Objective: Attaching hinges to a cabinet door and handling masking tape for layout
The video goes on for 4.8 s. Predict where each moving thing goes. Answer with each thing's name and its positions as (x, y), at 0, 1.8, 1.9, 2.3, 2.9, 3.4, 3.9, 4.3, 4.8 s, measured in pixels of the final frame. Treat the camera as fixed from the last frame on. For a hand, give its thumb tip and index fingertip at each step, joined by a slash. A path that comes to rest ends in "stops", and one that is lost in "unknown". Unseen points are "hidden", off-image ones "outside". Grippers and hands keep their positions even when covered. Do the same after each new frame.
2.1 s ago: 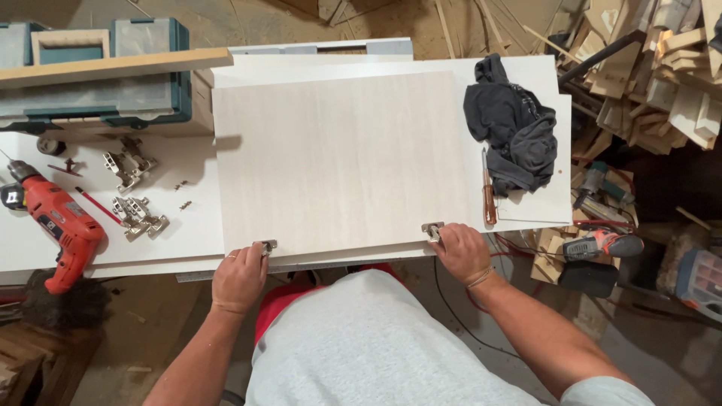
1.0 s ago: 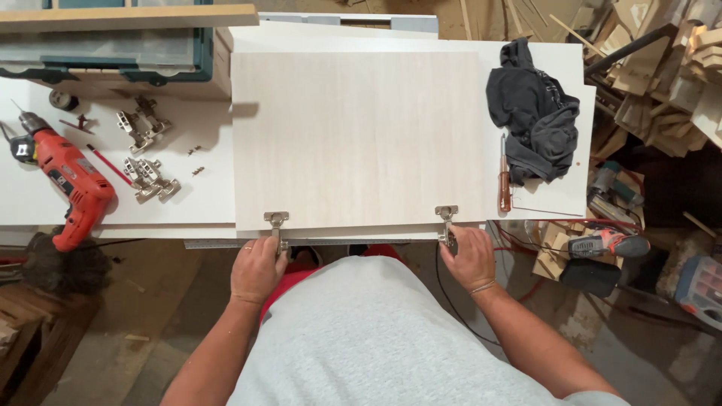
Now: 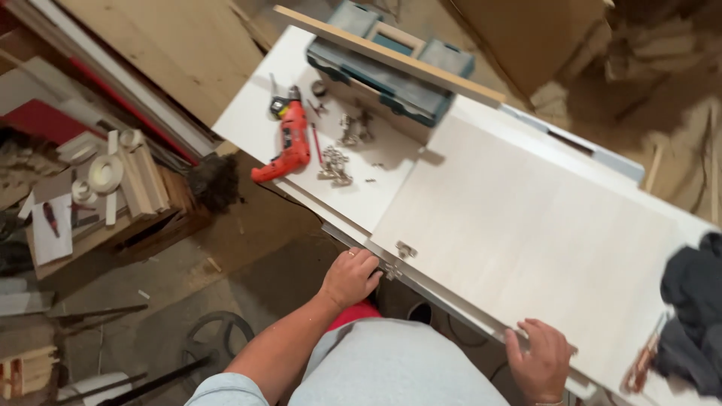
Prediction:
pale cabinet door with hinges: (525, 242) (489, 227) (489, 227) (489, 227) (494, 230) (477, 249) (517, 274) (582, 312) (482, 246)
right hand: (510, 331)/(520, 326) (447, 279)/(456, 283) (471, 313)/(475, 321) (555, 369)/(570, 383) (588, 352)/(587, 366) (588, 370)/(573, 376) outside outside (357, 339)/(397, 274)

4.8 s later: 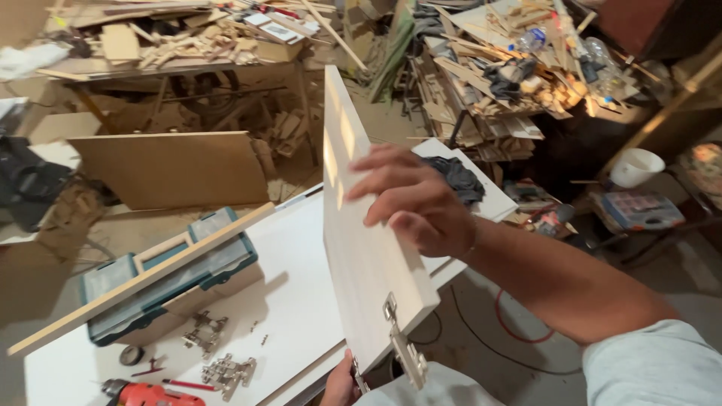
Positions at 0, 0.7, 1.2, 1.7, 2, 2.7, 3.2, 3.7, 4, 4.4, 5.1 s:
pale cabinet door with hinges: (367, 248) (329, 289) (303, 269) (319, 264) (340, 223) (314, 229) (337, 256) (365, 268) (375, 292) (392, 297) (389, 301)
left hand: (349, 350)/(365, 352) (331, 368)/(326, 345) (362, 364)/(337, 347) (380, 352)/(348, 342) (391, 339)/(371, 324) (376, 335)/(359, 336) (321, 327)/(314, 328) (374, 344)/(385, 337) (400, 366)/(414, 359) (407, 371)/(423, 362) (400, 365)/(418, 356)
right hand: (396, 216)/(374, 224) (338, 227)/(340, 236) (353, 216)/(341, 214) (349, 199)/(342, 196) (337, 187)/(331, 190) (328, 181)/(318, 181) (353, 183)/(373, 194) (325, 203)/(348, 196) (334, 235)/(353, 231) (336, 249)/(356, 241) (330, 252)/(347, 246)

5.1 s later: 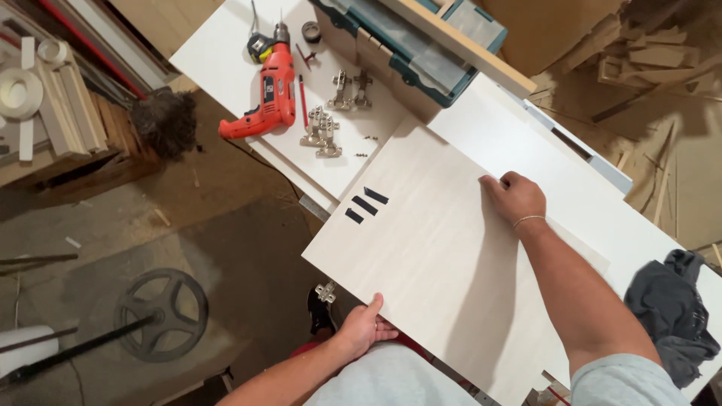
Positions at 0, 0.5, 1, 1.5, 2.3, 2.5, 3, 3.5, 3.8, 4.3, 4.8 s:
pale cabinet door with hinges: (446, 265) (449, 260) (450, 258) (447, 239) (401, 214) (401, 214) (401, 214) hidden hidden hidden hidden
left hand: (381, 293)/(396, 311) (383, 290)/(396, 308) (389, 289)/(398, 300) (394, 292)/(392, 302) (273, 367)/(277, 374) (259, 394)/(259, 399) (186, 347)/(186, 351) (104, 252)/(109, 259) (84, 222)/(87, 229) outside outside
right hand: (486, 177)/(502, 196) (489, 179)/(498, 193) (462, 200)/(482, 186) (428, 206)/(445, 180) (402, 191)/(413, 167) unknown

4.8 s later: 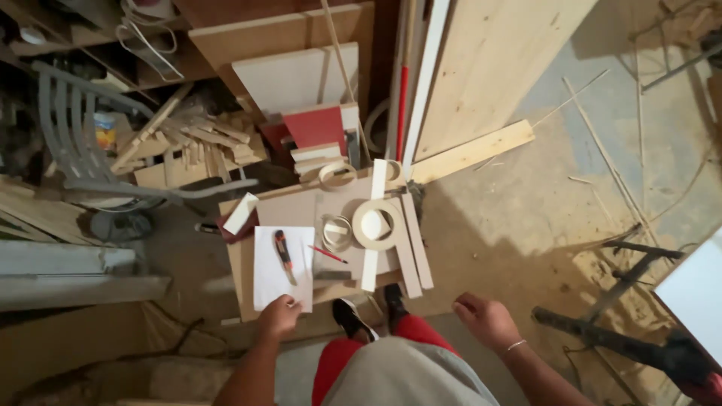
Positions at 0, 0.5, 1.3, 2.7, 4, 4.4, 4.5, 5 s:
large cream tape roll: (377, 224) (377, 224) (377, 224) (377, 224) (376, 223) (375, 227) (374, 227) (359, 232)
thin loose cream tape coil: (337, 176) (337, 176) (337, 176) (336, 177) (376, 221) (372, 229) (371, 229) hidden
small multi-loop cream tape coil: (336, 232) (336, 232) (336, 232) (321, 244) (378, 219) (374, 225) (373, 225) hidden
left hand: (302, 302)/(294, 307) (264, 288)/(258, 295) (251, 260)/(240, 261) (321, 195)/(327, 180) (370, 234)/(372, 214) (371, 223)/(366, 206) (371, 222)/(365, 206) (352, 217)/(347, 214)
right hand: (457, 307)/(457, 309) (373, 254)/(379, 258) (325, 269)/(332, 271) (326, 239)/(330, 235) (386, 237)/(397, 240) (383, 235)/(399, 238) (382, 234)/(398, 238) (369, 233)/(381, 236)

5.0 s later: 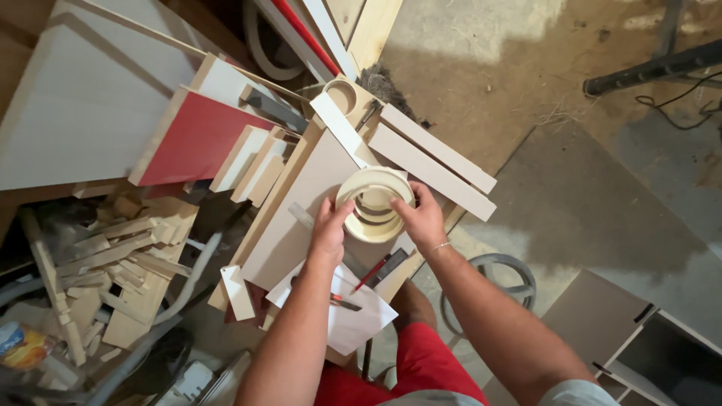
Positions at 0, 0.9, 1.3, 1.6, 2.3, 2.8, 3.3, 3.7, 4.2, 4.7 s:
large cream tape roll: (375, 204) (378, 197) (372, 208) (365, 221) (357, 214) (357, 245) (353, 267) (338, 251) (304, 296) (284, 295)
small tan tape ring: (340, 96) (340, 96) (340, 96) (340, 96) (340, 96) (340, 96) (340, 96) (340, 96) (342, 90) (322, 200)
left hand: (354, 201)/(344, 198) (367, 182)/(354, 175) (343, 201)/(345, 197) (327, 199)/(350, 206) (330, 201)/(329, 201) (329, 232)/(335, 248) (326, 274)/(333, 271) (307, 269)/(312, 276) (281, 317)/(288, 327) (263, 313)/(270, 326)
right hand: (390, 201)/(403, 186) (387, 193)/(399, 187) (383, 202)/(392, 195) (378, 214)/(382, 202) (367, 211)/(373, 201) (362, 236)/(369, 214) (359, 261)/(357, 233) (345, 194)/(331, 196) (352, 103)/(354, 104) (318, 208)/(323, 216)

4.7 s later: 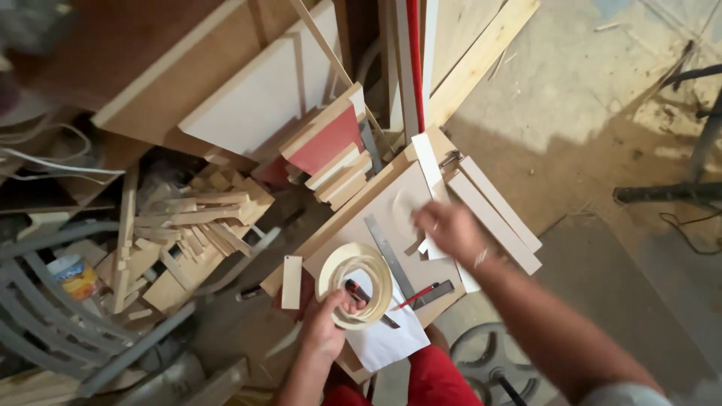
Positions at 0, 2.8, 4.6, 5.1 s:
large cream tape roll: (354, 285) outside hidden hidden
small tan tape ring: (411, 212) outside hidden hidden
left hand: (342, 291)/(345, 305) outside unknown
right hand: (416, 214)/(416, 223) outside outside outside

